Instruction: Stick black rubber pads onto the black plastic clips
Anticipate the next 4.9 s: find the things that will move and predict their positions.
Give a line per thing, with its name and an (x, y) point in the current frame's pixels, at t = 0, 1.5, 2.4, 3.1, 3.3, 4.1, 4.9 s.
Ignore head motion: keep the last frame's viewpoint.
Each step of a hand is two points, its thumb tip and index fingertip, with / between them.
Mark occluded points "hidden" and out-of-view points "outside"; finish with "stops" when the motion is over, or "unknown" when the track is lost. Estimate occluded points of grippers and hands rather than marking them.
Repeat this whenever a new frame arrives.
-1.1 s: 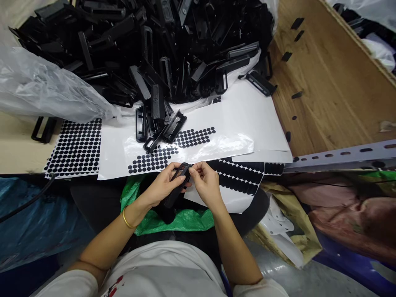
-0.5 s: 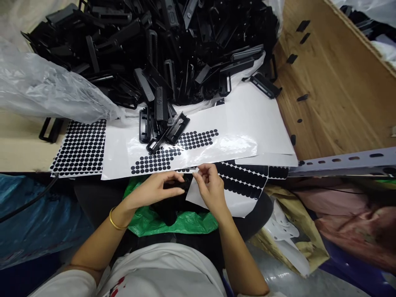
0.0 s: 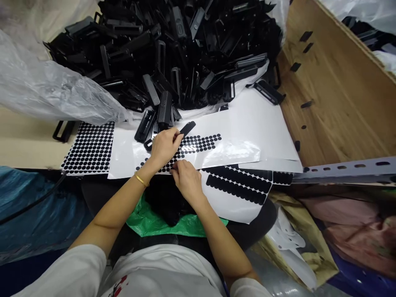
black plastic clip: (183, 133) (193, 167) (190, 169) (191, 170) (189, 171) (186, 179) hidden
black plastic clip: (150, 144) (150, 144) (150, 144) (150, 144) (150, 144) (150, 144) (172, 162)
left hand: (181, 134)/(179, 139) (193, 159)/(194, 163) (192, 168)/(193, 164) (192, 170)/(192, 164) (188, 177)/(191, 165) (183, 191)/(190, 166) (171, 152)/(170, 161)
right hand: (173, 168)/(173, 168) (208, 178)/(207, 177) (193, 175)/(197, 182) (191, 175)/(194, 181) (191, 175)/(193, 181) (202, 173)/(206, 170) (180, 163)/(182, 167)

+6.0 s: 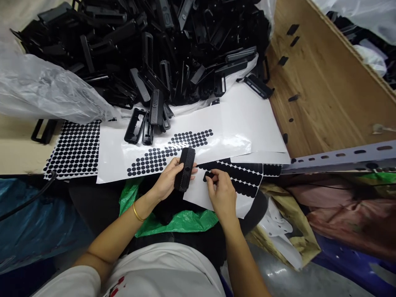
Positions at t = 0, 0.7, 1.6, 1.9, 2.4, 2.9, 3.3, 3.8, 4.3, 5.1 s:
black plastic clip: (148, 130) (148, 130) (148, 130) (148, 130) (148, 130) (152, 145) (172, 167) (173, 168) (185, 173) (183, 186)
left hand: (184, 161)/(186, 162) (186, 170)/(189, 158) (189, 180)/(189, 158) (187, 179)/(188, 159) (169, 158)/(166, 153) (155, 142)/(150, 151) (171, 163)/(174, 166) (173, 167)/(174, 166) (187, 165)/(185, 171) (188, 171)/(190, 168)
right hand: (210, 175)/(209, 173) (193, 171)/(196, 178) (188, 171)/(190, 177) (187, 172)/(187, 176) (192, 167)/(194, 171) (166, 163)/(167, 166) (178, 162)/(179, 167) (179, 165)/(180, 169) (212, 176)/(212, 177) (199, 172)/(201, 177)

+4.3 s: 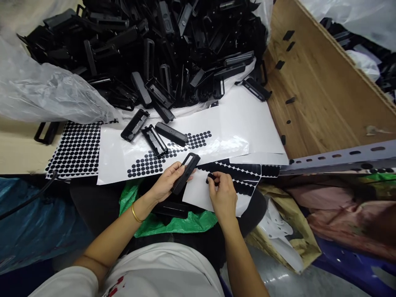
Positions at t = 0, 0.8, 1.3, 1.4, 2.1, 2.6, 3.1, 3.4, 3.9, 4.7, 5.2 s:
black plastic clip: (185, 173) (183, 186) (179, 186) (179, 186) (177, 187) (176, 187) (175, 186) (176, 182) (164, 208) stops
black plastic clip: (155, 141) (155, 141) (155, 141) (155, 141) (155, 141) (155, 141) (155, 141) (155, 141) (156, 141) (164, 160) (169, 164)
left hand: (187, 165)/(185, 172) (188, 171)/(189, 168) (186, 172)/(185, 166) (186, 172)/(185, 167) (191, 181)/(186, 163) (188, 179)/(184, 159) (186, 179)/(184, 159) (183, 188)/(186, 169) (158, 139)/(155, 148) (162, 152)/(163, 157) (168, 157)/(167, 160)
right hand: (211, 177)/(211, 177) (199, 172)/(200, 178) (193, 168)/(195, 174) (192, 167)/(195, 173) (189, 169)/(191, 175) (187, 169)/(189, 174) (186, 169)/(187, 174) (191, 168)/(194, 169) (165, 162)/(164, 161) (171, 160)/(172, 164) (174, 162)/(174, 167)

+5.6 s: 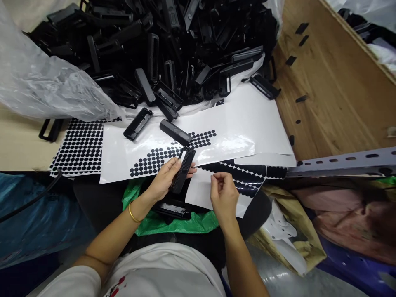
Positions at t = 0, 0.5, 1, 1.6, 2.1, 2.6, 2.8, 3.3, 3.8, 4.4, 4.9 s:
black plastic clip: (183, 171) (190, 171) (184, 186) (181, 186) (178, 187) (168, 201) (168, 201) (168, 201) hidden hidden hidden
black plastic clip: (175, 133) (175, 133) (175, 133) (175, 133) (175, 133) (178, 131) (177, 132) (177, 145) (185, 167) (185, 169) (195, 168)
left hand: (185, 158)/(188, 165) (193, 161)/(194, 163) (190, 173)/(193, 163) (192, 175)/(191, 164) (190, 178)/(188, 169) (170, 135)/(182, 125) (168, 135)/(178, 127) (180, 153)/(173, 141) (186, 166)/(185, 159) (187, 167)/(184, 164) (198, 165)/(195, 166)
right hand: (213, 176)/(212, 176) (215, 179)/(215, 184) (199, 168)/(202, 174) (195, 169)/(198, 174) (193, 170)/(197, 170) (185, 165)/(184, 168) (180, 157)/(178, 156) (185, 158)/(186, 163) (189, 166)/(190, 169) (203, 170)/(205, 171) (221, 180)/(220, 181)

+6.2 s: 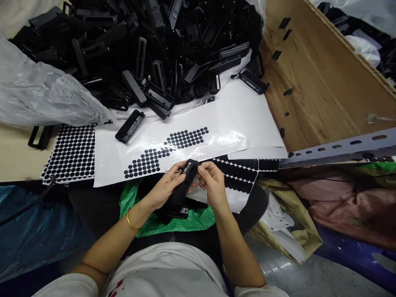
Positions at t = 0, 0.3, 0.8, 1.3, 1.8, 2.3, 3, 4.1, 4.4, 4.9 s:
black plastic clip: (130, 126) (130, 126) (130, 126) (130, 126) (131, 130) (152, 151) (169, 161) (186, 172) (186, 184) (183, 185)
left hand: (188, 173)/(190, 163) (188, 174)/(188, 162) (190, 174)/(186, 165) (185, 185)/(184, 175) (137, 134)/(135, 136) (151, 148)/(152, 149) (168, 157)/(167, 158) (188, 160)/(190, 160) (191, 172)/(192, 164) (189, 172)/(190, 165)
right hand: (197, 165)/(201, 171) (195, 164)/(199, 170) (193, 166)/(195, 171) (192, 165)/(195, 166) (167, 155)/(166, 153) (167, 154)/(166, 153) (174, 159)/(175, 163) (218, 177)/(219, 181) (202, 167)/(206, 173) (196, 166)/(200, 171)

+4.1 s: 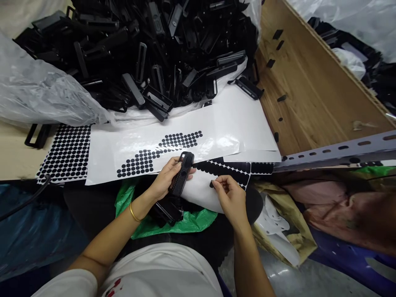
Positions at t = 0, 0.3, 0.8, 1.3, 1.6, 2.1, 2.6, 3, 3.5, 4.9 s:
black plastic clip: (182, 173) (182, 185) (179, 185) (177, 187) (175, 186) (156, 209) stops
black plastic clip: (156, 111) (156, 111) (156, 111) (156, 111) (156, 111) (157, 107) (145, 120) (144, 132) (156, 156) (164, 153)
black plastic clip: (158, 99) (158, 99) (158, 99) (158, 99) (158, 99) (157, 98) (133, 115) (131, 120) stops
black plastic clip: (134, 89) (134, 89) (134, 89) (134, 89) (134, 89) (134, 89) (156, 120) stops
left hand: (184, 162)/(186, 161) (186, 172)/(188, 165) (184, 173)/(186, 166) (187, 176)/(185, 168) (181, 185)/(183, 176) (170, 110)/(166, 96) (148, 130)/(150, 125) (140, 135)/(141, 140) (154, 147)/(153, 155) (163, 148)/(158, 154)
right hand: (213, 178)/(214, 182) (198, 168)/(201, 174) (192, 167)/(196, 173) (188, 169)/(190, 173) (195, 166)/(198, 166) (176, 168)/(177, 171) (161, 152)/(159, 151) (160, 151)/(160, 153) (175, 157)/(172, 155) (173, 161)/(169, 160)

